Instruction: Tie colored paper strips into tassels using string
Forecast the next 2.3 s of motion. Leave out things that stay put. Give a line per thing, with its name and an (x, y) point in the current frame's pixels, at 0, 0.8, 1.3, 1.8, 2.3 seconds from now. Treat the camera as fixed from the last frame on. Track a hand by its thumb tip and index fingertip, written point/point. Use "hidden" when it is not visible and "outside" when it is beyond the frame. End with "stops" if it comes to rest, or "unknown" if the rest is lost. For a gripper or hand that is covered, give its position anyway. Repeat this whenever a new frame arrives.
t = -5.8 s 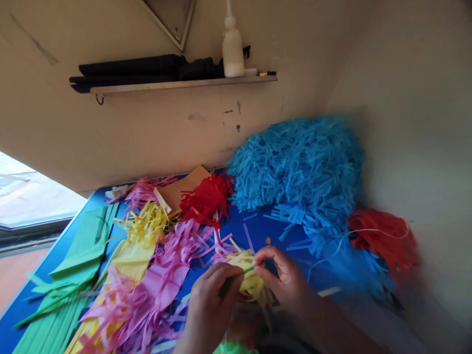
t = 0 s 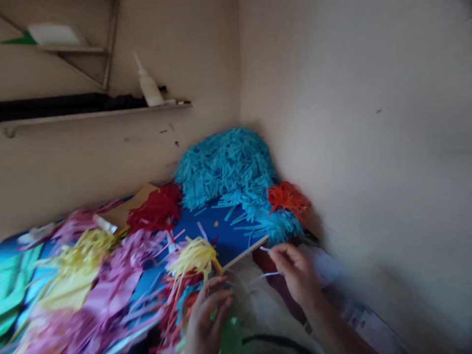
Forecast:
multicolored paper strip tassel: (190, 275) (190, 275) (190, 275) (186, 322) (187, 346)
green paper strip bunch: (232, 334) outside outside outside outside
white string: (270, 262) (225, 302) (263, 288) (261, 291) (202, 296)
left hand: (229, 302)/(231, 302) (227, 311)/(217, 312) (216, 312)/(222, 312) (167, 294)/(173, 295) (197, 296)/(202, 294)
right hand: (269, 253)/(269, 258) (229, 311)/(223, 294) (313, 251)/(308, 262) unknown

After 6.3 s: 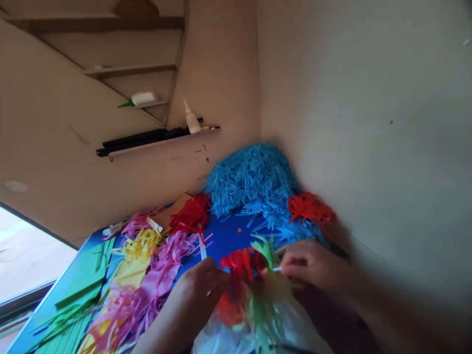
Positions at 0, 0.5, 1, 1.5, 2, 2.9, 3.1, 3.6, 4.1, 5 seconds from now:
multicolored paper strip tassel: (247, 285) (252, 281) (265, 291) (281, 286) (273, 277) (246, 247) (234, 232) (238, 261) (237, 271) (225, 334)
green paper strip bunch: (262, 300) (258, 291) (261, 306) (275, 308) (282, 298) (237, 257) hidden hidden hidden hidden
white string: (276, 268) (273, 255) (277, 250) (284, 250) (287, 243) (252, 221) (258, 240) (255, 257) (266, 279) (245, 272)
left hand: (226, 273)/(233, 271) (240, 269)/(245, 274) (242, 253)/(239, 240) (264, 264)/(265, 269) (265, 324)/(259, 329) (234, 217)/(233, 226) (248, 249)/(249, 246) (254, 287)/(263, 266) (259, 307)/(264, 294) (244, 277)/(246, 283)
right hand: (274, 259)/(277, 266) (277, 253)/(284, 260) (281, 259)/(290, 266) (288, 257)/(295, 265) (292, 234)/(297, 243) (257, 216)/(258, 227) (256, 235)/(257, 242) (253, 244)/(257, 252) (255, 250)/(257, 258) (246, 274)/(249, 280)

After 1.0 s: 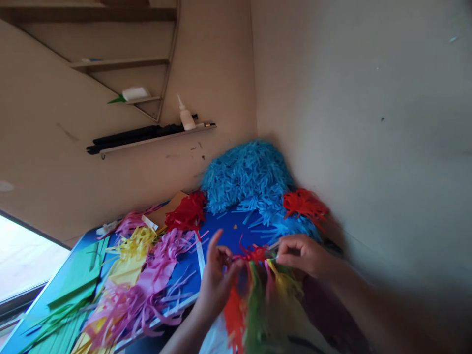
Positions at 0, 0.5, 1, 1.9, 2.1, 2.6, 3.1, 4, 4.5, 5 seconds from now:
multicolored paper strip tassel: (260, 290) (275, 285) (267, 276) (242, 247) (230, 232) (233, 261) (232, 271) (220, 333) (204, 333) (190, 333)
green paper strip bunch: (255, 305) (269, 306) (276, 296) (233, 256) hidden hidden hidden hidden hidden hidden
white string: (271, 249) (279, 249) (282, 242) (247, 221) (254, 240) (250, 256) (261, 278) (240, 272) (296, 257) hidden
left hand: (237, 253)/(234, 240) (258, 263)/(261, 268) (260, 322)/(254, 328) (230, 217)/(229, 226) (243, 249)/(245, 245) (249, 286)/(259, 265) (254, 306)/(260, 293) (239, 276)/(241, 283) unknown
right hand: (275, 257)/(284, 265) (282, 256)/(289, 264) (287, 233)/(292, 242) (252, 216)/(253, 226) (251, 234)/(253, 241) (248, 243)/(252, 252) (250, 249)/(252, 257) (241, 274)/(244, 279) (357, 231)/(362, 236) (229, 320)/(216, 264)

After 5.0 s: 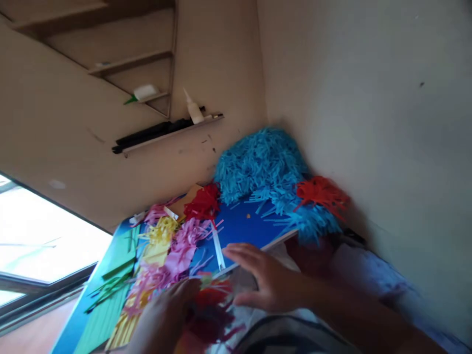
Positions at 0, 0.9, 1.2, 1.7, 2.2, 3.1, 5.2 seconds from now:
multicolored paper strip tassel: (208, 310) (241, 257) (239, 273) (226, 268) (196, 262) (232, 254) (242, 251)
white string: hidden hidden hidden hidden (235, 271) (224, 270) (238, 248)
left hand: (186, 297)/(203, 288) (237, 256)/(233, 234) (247, 268)/(246, 259) unknown
right hand: (240, 302)/(227, 252) (232, 261)/(230, 249) (231, 270)/(229, 263) (234, 275)/(231, 267) (264, 272)/(252, 268) (225, 226)/(228, 226) (248, 236)/(244, 243)

